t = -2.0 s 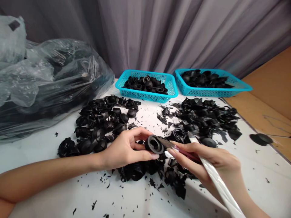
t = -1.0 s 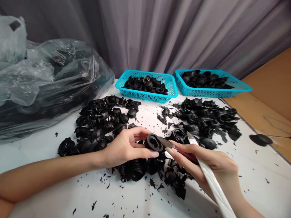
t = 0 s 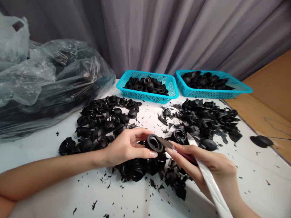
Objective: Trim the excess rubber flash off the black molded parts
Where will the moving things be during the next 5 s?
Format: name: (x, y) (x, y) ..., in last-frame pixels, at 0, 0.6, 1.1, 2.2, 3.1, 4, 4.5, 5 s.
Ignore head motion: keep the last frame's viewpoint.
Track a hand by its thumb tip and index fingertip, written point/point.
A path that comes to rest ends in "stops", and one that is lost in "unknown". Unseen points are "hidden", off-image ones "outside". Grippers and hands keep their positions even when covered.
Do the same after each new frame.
long white-wrapped trimming knife: (208, 178) (207, 178) (204, 180) (200, 184) (228, 181) (209, 147) (173, 128) (185, 136)
pink-handled thread snips: (176, 150) (175, 150) (173, 151) (167, 156) (189, 149) (193, 121) (160, 118) (159, 122)
black ribbed rubber part: (154, 144) (153, 144) (153, 146) (149, 153) (147, 151) hidden hidden hidden
left hand: (157, 157)/(159, 141) (157, 157)/(160, 142) (152, 156)/(162, 145) (142, 158)/(165, 153) (137, 152)/(167, 151) (161, 172)/(154, 146) (127, 167)/(137, 134) (167, 186)/(151, 160)
right hand: (173, 151)/(169, 150) (172, 151)/(169, 151) (171, 153)/(170, 154) (168, 159)/(166, 160) (182, 149)/(183, 148) (185, 123)/(182, 121) (157, 118)/(156, 116) (160, 125)/(157, 122)

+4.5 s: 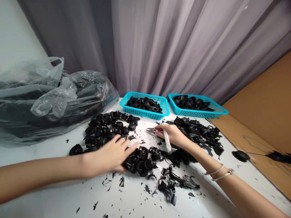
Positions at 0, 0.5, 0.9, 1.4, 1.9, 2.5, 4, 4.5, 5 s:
long white-wrapped trimming knife: (167, 140) (175, 146) (172, 148) (238, 170) (206, 165) (197, 177) (173, 180) (171, 180) (173, 176)
pink-handled thread snips: (156, 131) (154, 133) (155, 137) (150, 136) (145, 136) stops
black ribbed rubber part: hidden hidden (149, 150) (153, 143) (154, 150) (152, 148) (149, 154) (148, 154) (142, 148)
left hand: (128, 171)/(137, 142) (159, 186)/(147, 165) (153, 156)/(150, 149) (154, 151)/(153, 140) (152, 153)/(154, 147) (155, 153)/(153, 146) (151, 163)/(147, 157) (149, 160)/(149, 156) (141, 155)/(145, 152)
right hand: (154, 132)/(153, 130) (155, 136)/(153, 134) (160, 132)/(158, 131) (183, 140)/(186, 148) (167, 151)/(171, 163) (165, 155)/(164, 162) (157, 159)/(153, 162) (157, 160)/(153, 160) (159, 148)/(151, 134)

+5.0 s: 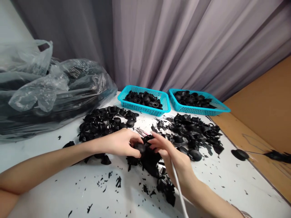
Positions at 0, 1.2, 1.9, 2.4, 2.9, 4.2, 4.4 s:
long white-wrapped trimming knife: (177, 182) (170, 169) (156, 170) (174, 164) (189, 153) (168, 178) (176, 174)
black ribbed rubber part: (141, 148) (132, 149) (133, 146) (138, 144) (139, 147) (136, 158) (138, 157)
left hand: (140, 155)/(144, 152) (125, 149)/(122, 151) (131, 158)/(143, 143) (142, 158)/(141, 139) (143, 157)/(140, 149) (140, 169)/(136, 173) (140, 167)/(136, 170)
right hand: (160, 149)/(151, 133) (144, 152)/(158, 165) (136, 149)/(141, 150) (141, 146)/(145, 151) (143, 146)/(147, 151) (144, 169)/(160, 183) (147, 164)/(166, 172)

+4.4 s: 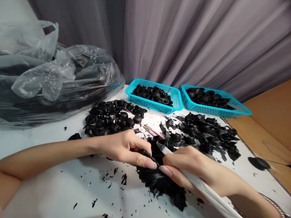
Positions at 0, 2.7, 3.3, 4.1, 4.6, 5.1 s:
long white-wrapped trimming knife: (200, 185) (205, 155) (224, 163) (210, 165) (207, 170) (210, 155)
black ribbed rubber part: (149, 157) (148, 155) (147, 156) (145, 153) stops
left hand: (152, 169)/(147, 171) (146, 156)/(138, 158) (150, 157)/(139, 162) (150, 156)/(138, 163) (150, 155)/(140, 162) (150, 158)/(141, 162)
right hand: (160, 167)/(186, 179) (181, 133)/(186, 140) (178, 154)/(179, 155) (162, 157)/(167, 170) (158, 153)/(154, 158) (160, 151)/(160, 156)

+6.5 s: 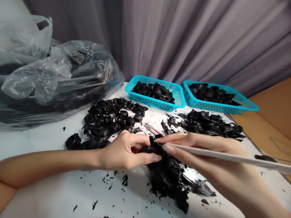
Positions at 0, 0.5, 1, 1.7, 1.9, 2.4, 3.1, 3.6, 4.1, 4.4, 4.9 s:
long white-wrapped trimming knife: (225, 156) (237, 156) (226, 165) (214, 163) (221, 142) (213, 144) (198, 177) (218, 158) (209, 163) (203, 169) (195, 175)
black ribbed rubber part: (150, 150) (148, 142) (151, 144) (150, 142) (150, 143) (149, 140) (148, 142) (151, 144) (150, 145) (149, 146) (149, 147)
left hand: (159, 159)/(147, 160) (153, 146)/(149, 141) (155, 149)/(156, 144) (155, 149)/(150, 143) (155, 151)/(149, 141) (154, 148)/(148, 138) (153, 146)/(152, 139) (152, 144)/(157, 139) (152, 145)/(159, 139) (152, 146)/(158, 144) (151, 146)/(155, 145)
right hand: (167, 146)/(163, 152) (172, 146)/(178, 157) (165, 149)/(161, 153) (161, 142)/(158, 147) (161, 142)/(166, 151) (157, 142)/(161, 151) (161, 143)/(155, 150) (160, 142)/(160, 152) (156, 143)/(152, 150) (156, 147)/(150, 151) (156, 147)/(148, 148)

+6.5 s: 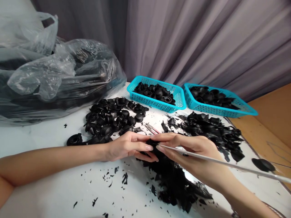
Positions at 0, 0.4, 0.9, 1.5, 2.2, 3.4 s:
long white-wrapped trimming knife: (218, 162) (210, 161) (204, 169) (201, 177) (229, 166) outside
black ribbed rubber part: (152, 147) (152, 146) (151, 148) (149, 150) (149, 128) (151, 173)
left hand: (152, 149)/(164, 143) (150, 145)/(161, 147) (151, 143)/(155, 151) (153, 144)/(152, 154) (148, 135)/(154, 121) (156, 174)/(157, 172)
right hand: (162, 145)/(161, 154) (161, 144)/(159, 153) (159, 147)/(159, 157) (160, 143)/(154, 147) (187, 138)/(179, 141) (174, 148)/(171, 159)

